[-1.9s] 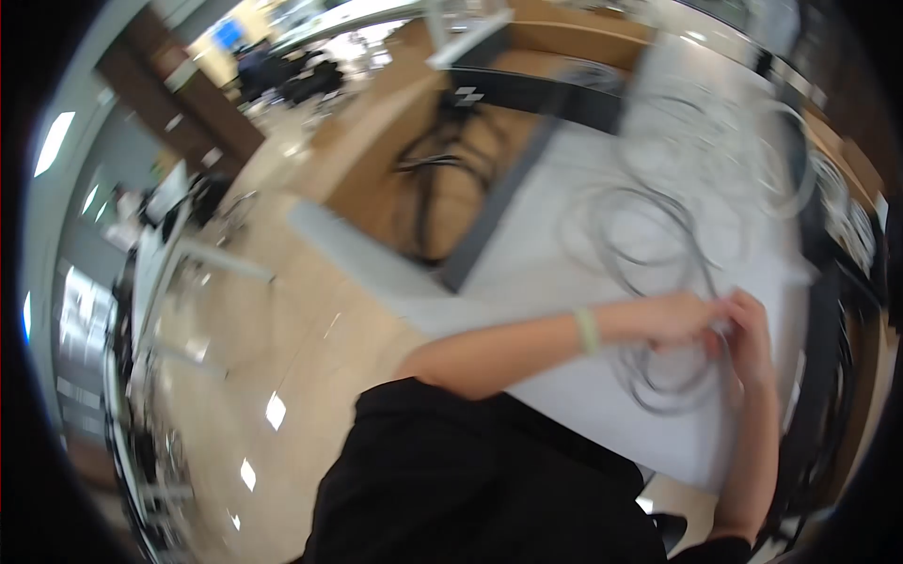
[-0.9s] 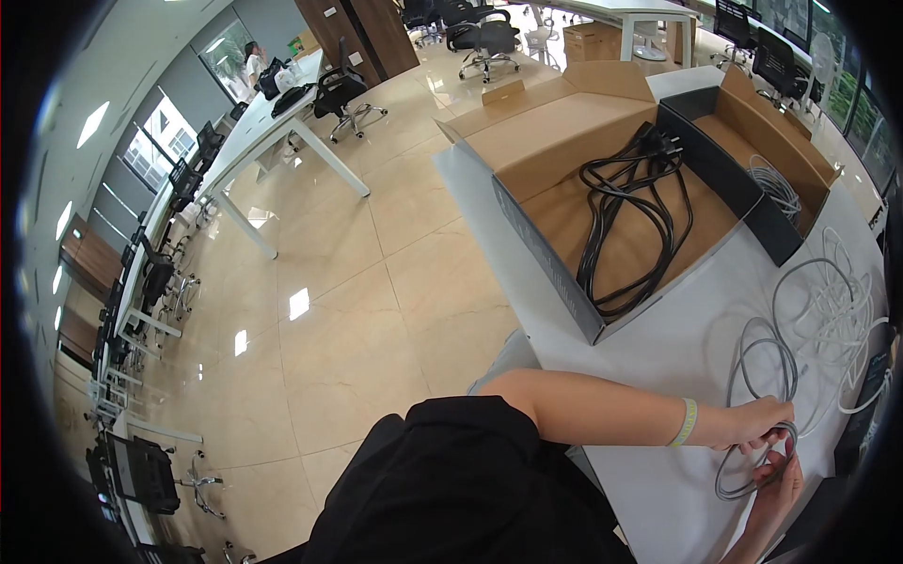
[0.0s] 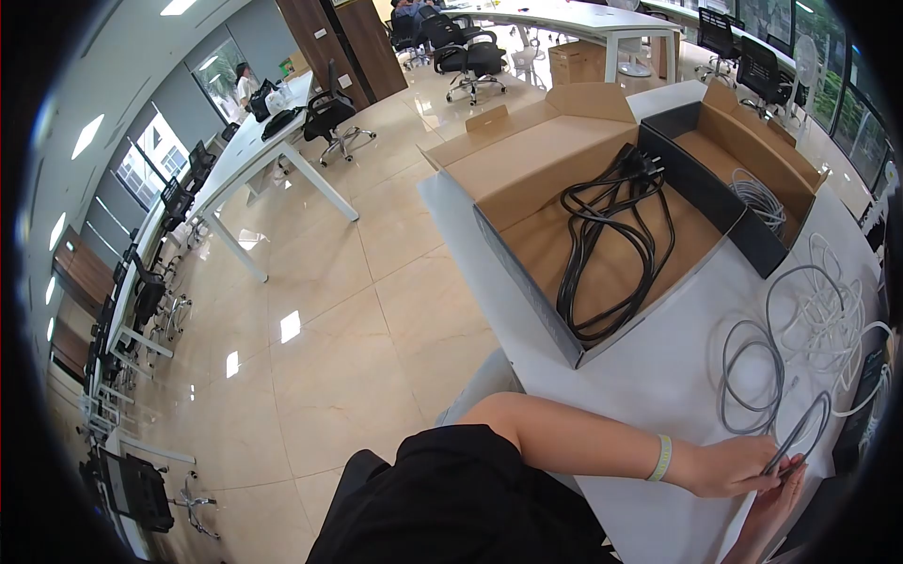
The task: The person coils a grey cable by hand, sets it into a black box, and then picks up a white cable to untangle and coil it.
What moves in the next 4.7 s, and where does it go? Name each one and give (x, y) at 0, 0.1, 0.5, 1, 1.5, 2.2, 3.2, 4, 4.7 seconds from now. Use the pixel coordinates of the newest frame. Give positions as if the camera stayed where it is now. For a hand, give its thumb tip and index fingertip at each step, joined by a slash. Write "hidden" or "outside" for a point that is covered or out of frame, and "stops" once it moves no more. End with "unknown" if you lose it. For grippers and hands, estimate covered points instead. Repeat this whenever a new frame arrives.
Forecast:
grey network cable: (776, 409) (779, 407) (782, 404) (631, 418) (513, 419) (305, 485) outside (404, 559) outside
left hand: (765, 490)/(758, 479) (778, 468)/(763, 469) (783, 390)/(768, 433) (534, 382)/(535, 424) (420, 389)/(445, 419) (262, 473)/(304, 496) outside/(421, 563) (335, 511)/(335, 504) outside
right hand: (800, 474)/(796, 455) (799, 473)/(792, 454) (791, 472)/(784, 445) (555, 498)/(569, 459) (476, 467)/(482, 439) (338, 502)/(340, 491) (401, 559)/(410, 552) outside outside

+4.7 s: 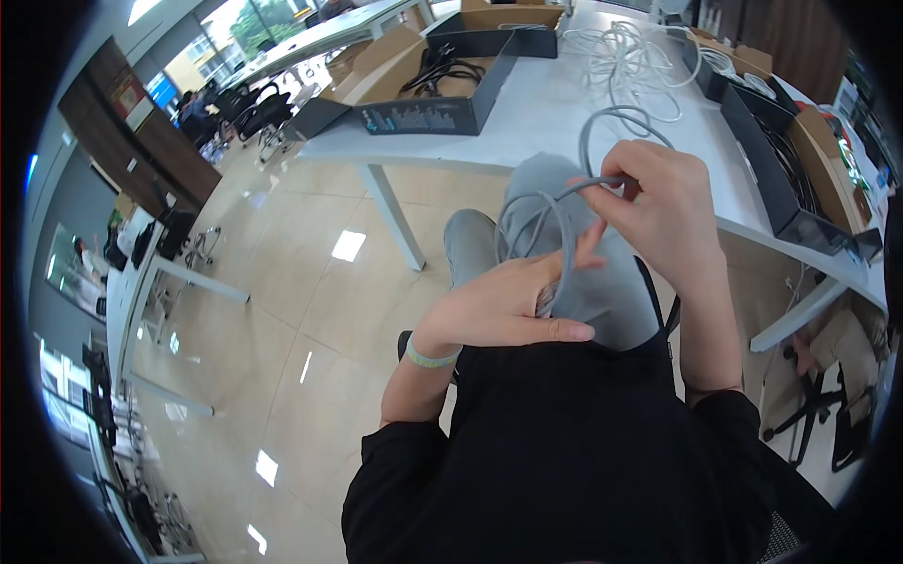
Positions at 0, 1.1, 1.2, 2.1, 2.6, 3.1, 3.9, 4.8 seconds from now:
grey network cable: (557, 219) (529, 235) (526, 239) (452, 241) (362, 192) (600, 203) (639, 264) (617, 268)
left hand: (585, 345)/(595, 238) (454, 284)/(472, 263) (461, 283)/(476, 261) (416, 214)/(400, 202) (299, 207)/(322, 213) (540, 159)/(558, 169) (644, 253)/(666, 207) (637, 237)/(639, 225)
right hand: (598, 192)/(620, 185) (564, 132)/(542, 146) (555, 128)/(532, 143) (530, 229)/(519, 186) (595, 246)/(565, 238) (616, 216)/(610, 188) (669, 307)/(627, 352) (682, 299)/(624, 252)

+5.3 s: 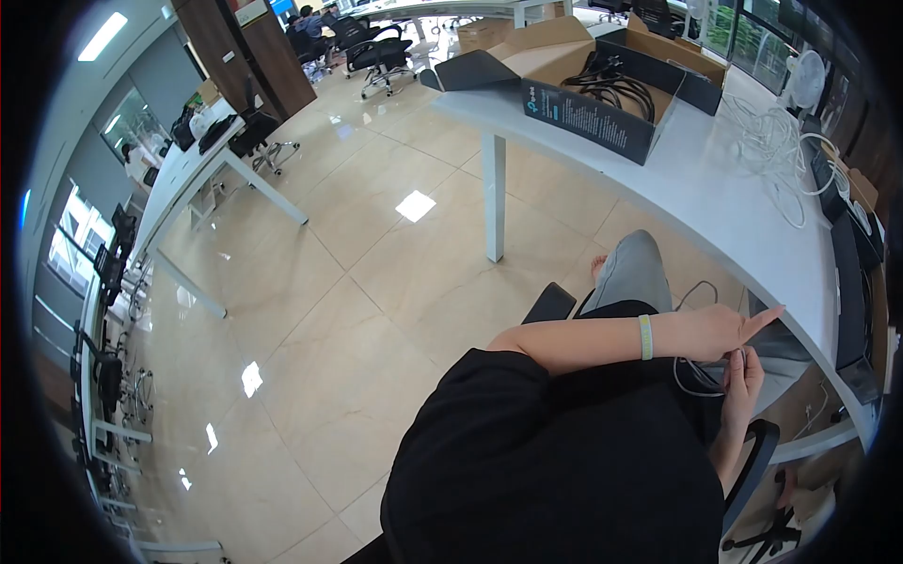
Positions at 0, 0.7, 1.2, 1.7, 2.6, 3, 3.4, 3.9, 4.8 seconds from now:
grey network cable: (701, 360) (702, 370) (757, 369) (732, 381) (757, 348) (765, 364) (773, 365) (731, 366) (743, 358)
left hand: (733, 349)/(775, 302) (719, 380)/(764, 311) (765, 348)/(745, 357) (757, 369)/(750, 354) (767, 282)/(754, 315) (769, 355)/(754, 364) (773, 345)/(759, 366) (761, 365)/(748, 370) (762, 350)/(744, 354)
right hand: (738, 352)/(728, 352) (732, 352)/(726, 351) (788, 382)/(781, 369) (746, 384)/(728, 382) (784, 386)/(773, 342) (790, 381)/(773, 402) (789, 380)/(767, 394) (743, 366)/(747, 347) (760, 364)/(790, 353)

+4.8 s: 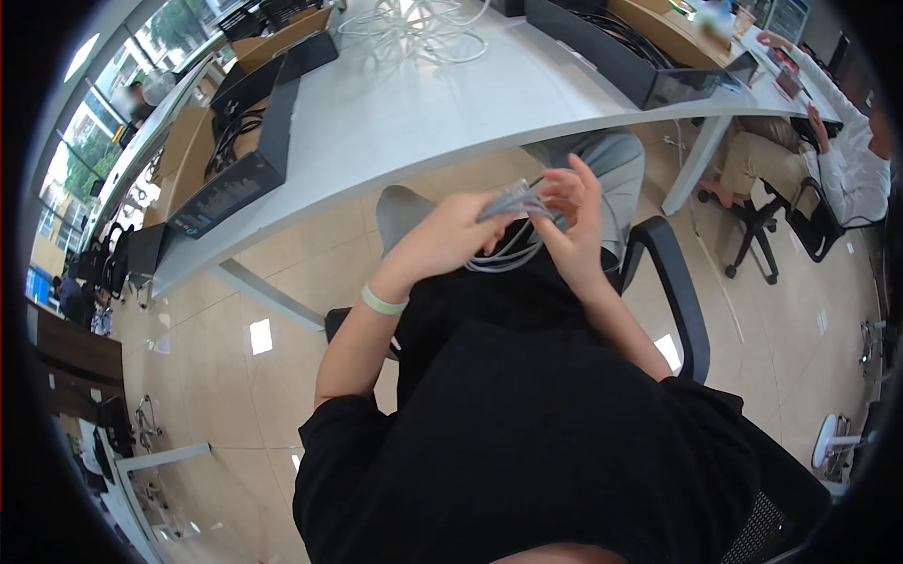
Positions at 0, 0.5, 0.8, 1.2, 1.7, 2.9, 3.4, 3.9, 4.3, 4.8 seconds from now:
grey network cable: (508, 230) (515, 230) (514, 226) (507, 256) (533, 235) (544, 252) (609, 276) (568, 260) (542, 245) (513, 239)
left hand: (515, 207)/(504, 226) (497, 245)/(490, 246) (504, 288)/(505, 287) (513, 292)/(493, 308) (536, 314)/(518, 295) (553, 271)/(535, 232) (579, 296)/(590, 281) (568, 274)/(558, 263) (555, 265)/(546, 237) (507, 235)/(506, 257)
right hand: (538, 209)/(559, 167) (542, 209)/(535, 194) (545, 194)/(532, 188) (500, 231)/(499, 233) (550, 197)/(547, 222) (550, 245)/(558, 258) (652, 248)/(635, 289) (582, 242)/(626, 216) (565, 240)/(561, 205) (531, 213)/(518, 189)

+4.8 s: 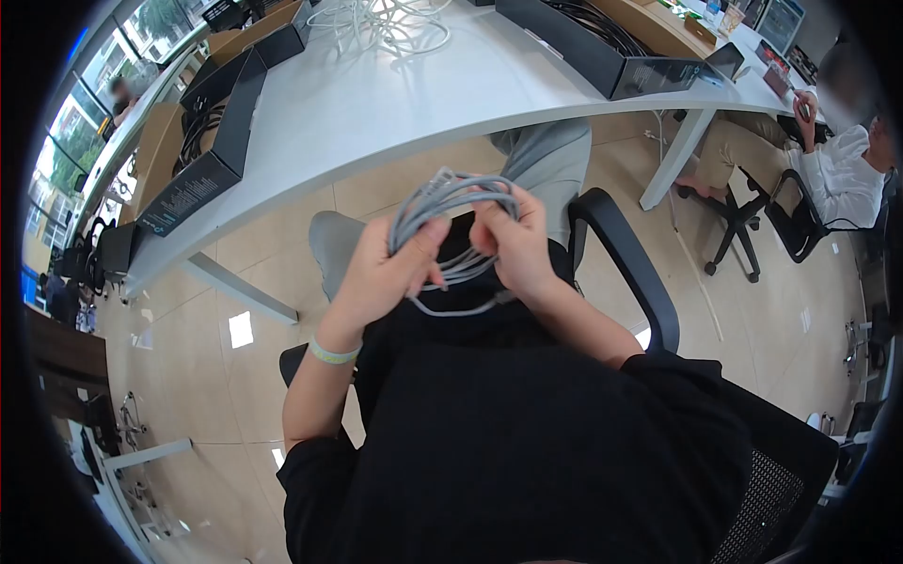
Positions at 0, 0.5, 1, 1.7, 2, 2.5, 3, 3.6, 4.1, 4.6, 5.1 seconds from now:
grey network cable: (451, 233) (444, 274) (475, 213) (476, 226) (477, 216) (494, 211) (510, 191) (511, 172) (481, 193) (507, 191) (491, 182)
left hand: (439, 228)/(441, 251) (472, 283)/(448, 274) (441, 181)/(459, 196) (441, 186)/(494, 212) (436, 183)/(461, 216) (442, 178)/(483, 197) (481, 214)/(481, 205) (472, 216)/(489, 206) (426, 195)/(436, 180) (472, 251)/(499, 231) (478, 217)/(483, 232)
right hand: (474, 205)/(462, 180) (459, 257)/(443, 224) (516, 199)/(516, 194) (493, 216)/(497, 209) (499, 206)/(504, 202) (522, 195)/(527, 193) (543, 180)/(546, 180) (534, 178)/(537, 175) (504, 187)/(500, 182) (525, 186)/(525, 183) (525, 162)/(529, 159)

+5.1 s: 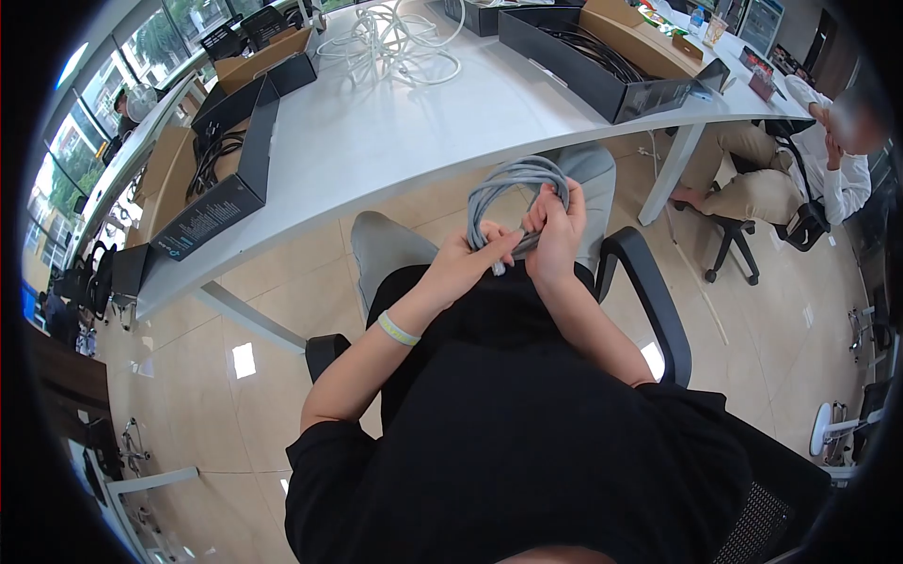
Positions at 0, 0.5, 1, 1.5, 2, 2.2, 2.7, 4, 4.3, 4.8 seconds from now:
grey network cable: (518, 206) (509, 190) (482, 188) (435, 184) (399, 184) (379, 183) (244, 118) (258, 86) hidden hidden
left hand: (508, 239)/(512, 254) (499, 242)/(513, 216) (476, 230)/(477, 212) (420, 178)/(436, 166) (374, 177)/(403, 155) (367, 178)/(394, 153) (251, 123)/(247, 102) (251, 94)/(240, 97) (260, 64)/(250, 72) (405, 36)/(367, 27)
right hand: (548, 187)/(551, 183) (542, 164)/(547, 163) (518, 171)/(513, 169) (529, 165)/(474, 177) (457, 127)/(424, 127) (469, 118)/(437, 109) (479, 136)/(457, 129) (437, 177)/(402, 167) (435, 172)/(405, 162) (444, 183)/(411, 161)

